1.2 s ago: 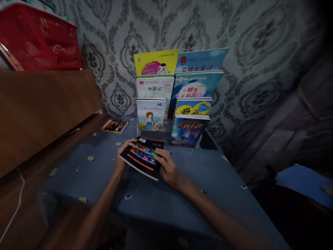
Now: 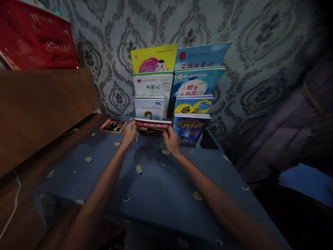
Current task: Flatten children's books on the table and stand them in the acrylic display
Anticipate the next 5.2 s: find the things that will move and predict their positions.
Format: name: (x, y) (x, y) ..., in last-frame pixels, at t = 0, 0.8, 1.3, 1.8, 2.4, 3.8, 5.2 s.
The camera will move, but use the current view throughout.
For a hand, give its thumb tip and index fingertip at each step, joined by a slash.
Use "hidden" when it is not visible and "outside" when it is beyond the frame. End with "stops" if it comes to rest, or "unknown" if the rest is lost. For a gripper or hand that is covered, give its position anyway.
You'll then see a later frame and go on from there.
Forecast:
orange book with lion cover: (113, 126) (113, 126) (113, 126) (113, 126) (113, 126) (113, 126) (116, 132)
left hand: (135, 126)/(141, 126) (139, 124)/(139, 125) (138, 123)/(138, 122) (137, 126)/(137, 122) (142, 131)/(144, 126) (125, 133)/(122, 126) (116, 142)/(118, 137)
right hand: (164, 131)/(160, 129) (160, 132)/(161, 125) (159, 135)/(160, 128) (159, 137)/(162, 128) (160, 135)/(159, 128) (159, 136)/(155, 131) (157, 136)/(155, 129)

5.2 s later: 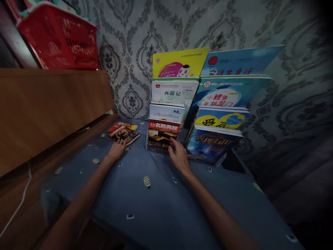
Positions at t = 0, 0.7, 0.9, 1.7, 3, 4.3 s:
orange book with lion cover: (126, 136) (126, 153) (126, 154) (133, 169) (201, 209) (237, 225)
left hand: (125, 146)/(127, 141) (120, 159)/(121, 154) (120, 152)/(117, 146) (126, 167)/(125, 157) (185, 192)/(184, 177) (201, 185)/(205, 182)
right hand: (170, 147)/(168, 138) (169, 147)/(168, 137) (169, 147)/(168, 138) (168, 154)/(166, 143) (204, 191)/(196, 183) (213, 198)/(202, 184)

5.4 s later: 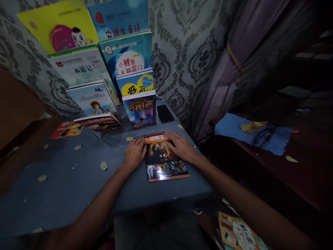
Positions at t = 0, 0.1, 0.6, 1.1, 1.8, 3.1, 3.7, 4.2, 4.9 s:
left hand: (145, 145)/(147, 142) (145, 145)/(147, 142) (146, 146)/(149, 141) (163, 144)/(166, 138) (177, 176)/(188, 174) (149, 147)/(153, 142) (149, 148)/(153, 141) (158, 142)/(158, 142) (163, 137)/(166, 134)
right hand: (166, 142)/(162, 134) (166, 141)/(163, 133) (172, 137)/(165, 131) (173, 136)/(166, 129) (172, 135)/(166, 129) (148, 198)/(145, 178) (184, 190)/(178, 174) (167, 145)/(163, 141) (172, 139)/(164, 133)

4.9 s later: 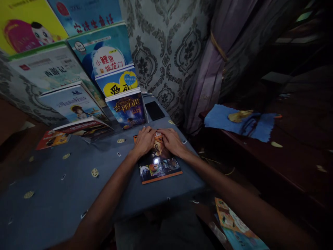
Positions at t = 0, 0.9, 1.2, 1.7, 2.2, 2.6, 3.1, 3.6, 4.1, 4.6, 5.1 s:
orange book with lion cover: (157, 156) (156, 157) (157, 157) (156, 157) (148, 157) (148, 157) (147, 158) (146, 160) (147, 159) (143, 160) (141, 162)
left hand: (153, 135)/(157, 132) (154, 135)/(157, 132) (151, 133)/(157, 131) (151, 135)/(154, 131) (151, 139)/(152, 136) (158, 187)/(160, 170) (156, 182)/(158, 174) (154, 180)/(158, 174) (154, 181)/(158, 176) (154, 166)/(150, 161) (162, 178)/(162, 167)
right hand: (163, 136)/(155, 132) (167, 134)/(159, 129) (165, 135)/(157, 131) (166, 134)/(159, 128) (164, 134)/(159, 133) (159, 150)/(153, 149) (170, 186)/(163, 178) (168, 182)/(160, 175) (171, 188)/(163, 185) (123, 219)/(118, 202) (142, 245)/(135, 236)

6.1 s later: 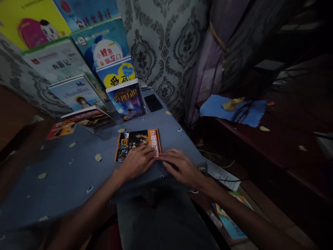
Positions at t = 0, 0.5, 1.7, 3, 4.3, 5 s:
orange book with lion cover: (138, 145) (139, 145) (153, 137) (152, 137) (150, 134) (116, 142)
left hand: (155, 158)/(157, 154) (130, 140)/(129, 134) (140, 135)/(139, 131) (141, 133)/(140, 127) (137, 129)/(137, 125) (103, 139)/(102, 134)
right hand: (163, 162)/(154, 159) (162, 163)/(155, 159) (160, 125)/(160, 125) (154, 138)/(155, 127) (157, 133)/(160, 119) (118, 134)/(124, 132)

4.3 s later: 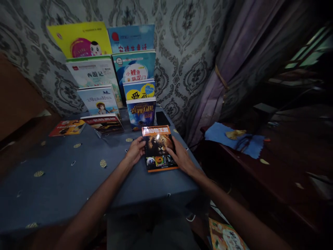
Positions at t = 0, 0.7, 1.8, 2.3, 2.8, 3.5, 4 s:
orange book with lion cover: (159, 148) (126, 150) (102, 111) (106, 119) stops
left hand: (149, 142)/(148, 137) (113, 145)/(113, 139) (89, 111)/(88, 105) (92, 119)/(90, 112) (93, 120)/(94, 119) stops
right hand: (167, 148)/(169, 136) (133, 143)/(137, 142) (114, 111)/(113, 109) (120, 119)/(119, 119) (120, 118)/(118, 115) (120, 116)/(118, 115) (120, 119)/(118, 116)

